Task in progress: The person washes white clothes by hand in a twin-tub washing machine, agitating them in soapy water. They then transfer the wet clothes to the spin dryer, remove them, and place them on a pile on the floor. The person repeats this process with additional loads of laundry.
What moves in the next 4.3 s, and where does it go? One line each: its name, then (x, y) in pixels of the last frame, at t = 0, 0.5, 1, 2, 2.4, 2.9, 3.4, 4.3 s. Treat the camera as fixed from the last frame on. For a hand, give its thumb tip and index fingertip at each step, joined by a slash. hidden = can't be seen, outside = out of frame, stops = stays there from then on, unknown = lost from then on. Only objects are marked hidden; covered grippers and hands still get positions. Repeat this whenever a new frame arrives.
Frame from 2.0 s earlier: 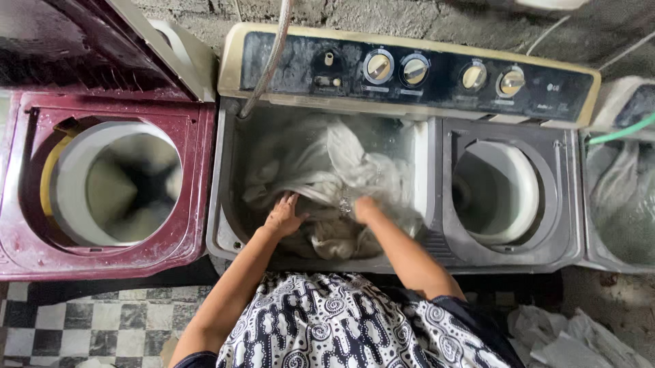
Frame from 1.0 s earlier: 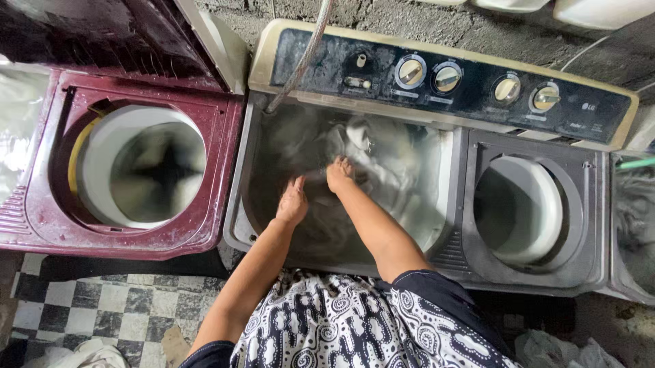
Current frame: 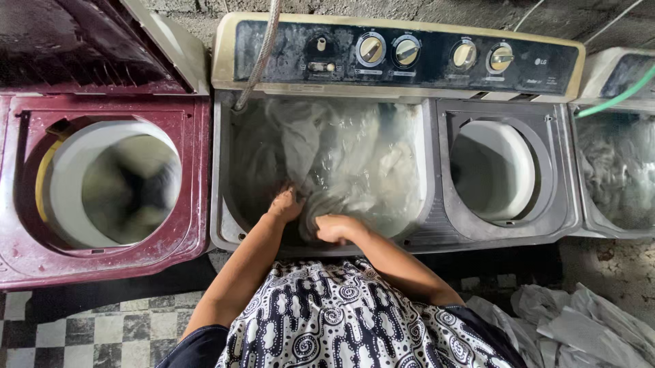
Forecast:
wet white clothes: (327, 169) (325, 155) (338, 154) (364, 165) (333, 175) (328, 176) (326, 170) (331, 158)
left hand: (304, 198)/(294, 183) (307, 198)/(303, 182) (306, 196)/(299, 179) (302, 192)/(291, 179) (300, 188)/(288, 172) (287, 187)/(278, 172) (319, 199)/(319, 199) (292, 188)/(286, 163)
right hand: (325, 233)/(328, 233) (331, 151)/(321, 123) (343, 219)/(341, 215) (320, 198)/(316, 196) (335, 215)/(336, 214) (379, 212)/(386, 211) (353, 213)/(353, 195) (351, 172)/(363, 153)

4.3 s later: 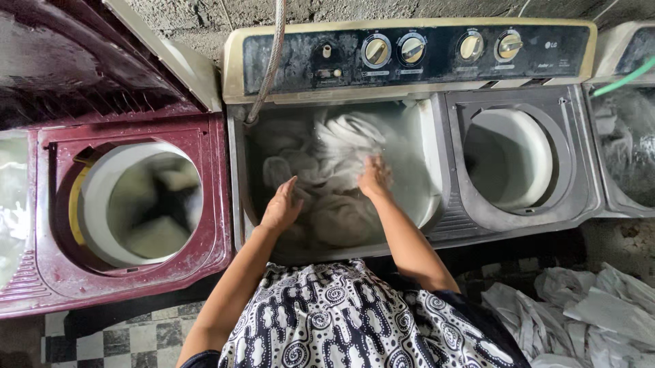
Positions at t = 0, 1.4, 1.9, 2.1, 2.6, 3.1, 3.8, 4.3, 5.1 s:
wet white clothes: (338, 164) (338, 158) (357, 160) (359, 162) (352, 152) (337, 155) (349, 166) (356, 167) (356, 165)
left hand: (301, 200)/(294, 174) (308, 198)/(308, 179) (308, 197)/(310, 177) (309, 198)/(310, 178) (308, 195)/(310, 177) (315, 205)/(312, 176) (316, 204)/(311, 176) (314, 201)/(309, 174) (307, 202)/(312, 185)
right hand: (359, 177)/(370, 157) (342, 167)/(372, 147) (339, 224)/(342, 224) (375, 223)/(378, 216) (353, 166)/(355, 168) (345, 170)/(368, 146) (356, 187)/(366, 161) (372, 169)/(391, 157) (331, 218)/(332, 218)

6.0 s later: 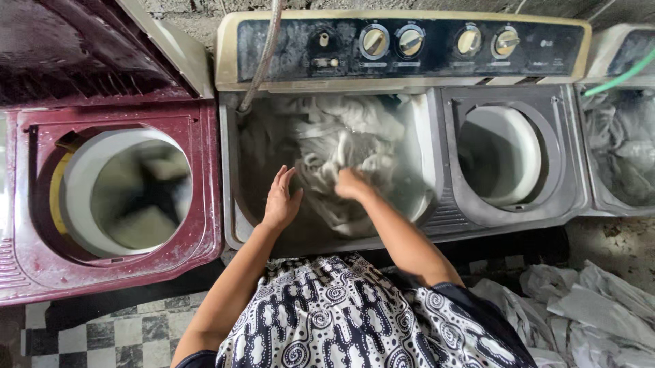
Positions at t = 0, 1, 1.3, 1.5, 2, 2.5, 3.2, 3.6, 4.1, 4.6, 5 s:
wet white clothes: (340, 158) (324, 159) (323, 150) (328, 147) (341, 150) (338, 158) (348, 155) (343, 158) (330, 156) (338, 172) (337, 168)
left hand: (299, 191)/(292, 169) (309, 196)/(303, 178) (300, 195)/(297, 176) (301, 195)/(297, 173) (303, 197)/(303, 175) (307, 199)/(309, 178) (305, 198)/(308, 182) (309, 205)/(311, 187) (302, 202)/(303, 183) (301, 200)/(302, 183) (309, 212)/(308, 193)
right hand: (343, 187)/(345, 184) (324, 190)/(327, 184) (314, 202)/(314, 198) (312, 177)/(306, 169) (315, 184)/(316, 182) (345, 171)/(346, 152) (330, 225)/(328, 224) (337, 187)/(333, 165) (324, 206)/(324, 201) (353, 226)/(361, 219) (342, 190)/(340, 174)

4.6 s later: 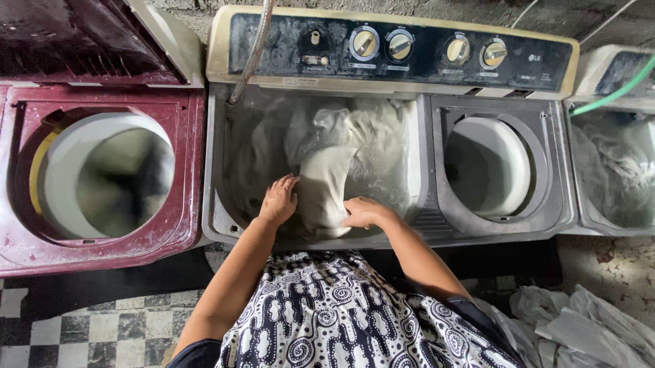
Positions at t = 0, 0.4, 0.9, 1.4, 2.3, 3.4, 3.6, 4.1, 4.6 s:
wet white clothes: (333, 169) (332, 166) (329, 156) (338, 176) (327, 145) (338, 158) (350, 156) (359, 164) (343, 158)
left hand: (295, 196)/(296, 179) (302, 209)/(302, 189) (297, 196)/(300, 180) (294, 195)/(297, 182) (297, 201)/(308, 185) (302, 201)/(305, 184) (302, 196)/(304, 177) (312, 153)/(319, 134) (323, 183)/(315, 178)
right hand: (346, 224)/(354, 217) (336, 188)/(335, 172) (333, 219)/(330, 214) (376, 175)/(385, 160) (337, 145)/(343, 141) (329, 168)/(346, 149) (324, 173)/(329, 167) (320, 228)/(331, 221) (334, 207)/(352, 194)

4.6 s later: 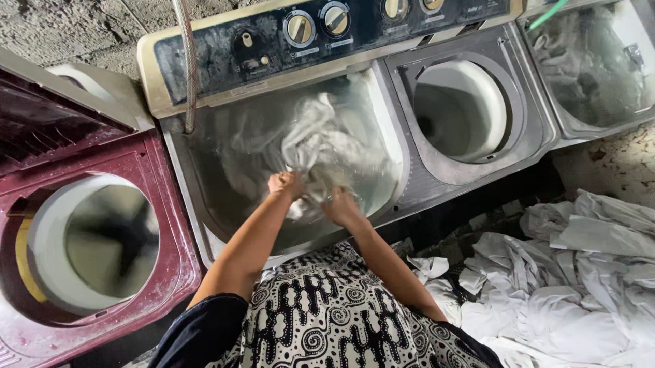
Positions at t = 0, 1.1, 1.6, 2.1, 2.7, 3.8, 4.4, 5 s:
wet white clothes: (315, 153) (311, 158) (314, 139) (298, 139) (293, 163) (302, 170) (285, 165) (312, 153)
left hand: (304, 184)/(296, 181) (300, 194)/(287, 193) (314, 171)/(318, 143) (278, 160)/(276, 124) (299, 211)/(278, 188) (249, 188)/(247, 183) (261, 198)/(249, 178) (287, 198)/(279, 188)
right hand: (318, 205)/(333, 187) (320, 170)/(315, 165) (322, 175)/(323, 175) (319, 172)/(312, 165) (315, 179)/(322, 156) (322, 212)/(313, 197) (314, 172)/(317, 156) (304, 211)/(302, 209)

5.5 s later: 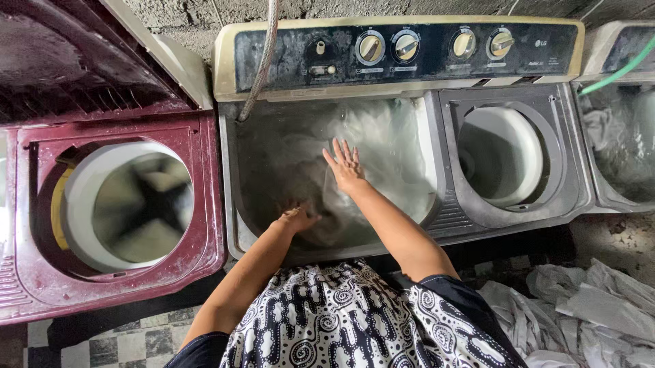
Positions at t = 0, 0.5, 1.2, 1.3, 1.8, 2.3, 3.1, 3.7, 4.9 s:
wet white clothes: (338, 164) (355, 162) (338, 159) (343, 158) (359, 157) (339, 186) (330, 174) (330, 169) (346, 165)
left hand: (321, 219)/(311, 199) (309, 215)/(303, 198) (315, 204)/(310, 188) (315, 206)/(308, 191) (315, 211)/(305, 195) (311, 210)/(307, 197) (323, 222)/(317, 203) (314, 204)/(307, 183) (330, 195)/(328, 199)
right hand: (343, 180)/(326, 152) (312, 195)/(311, 183) (322, 208)/(317, 204) (323, 199)/(322, 189) (341, 194)/(338, 179) (340, 230)/(342, 227) (346, 185)/(349, 148) (344, 186)/(333, 169) (361, 165)/(361, 157)

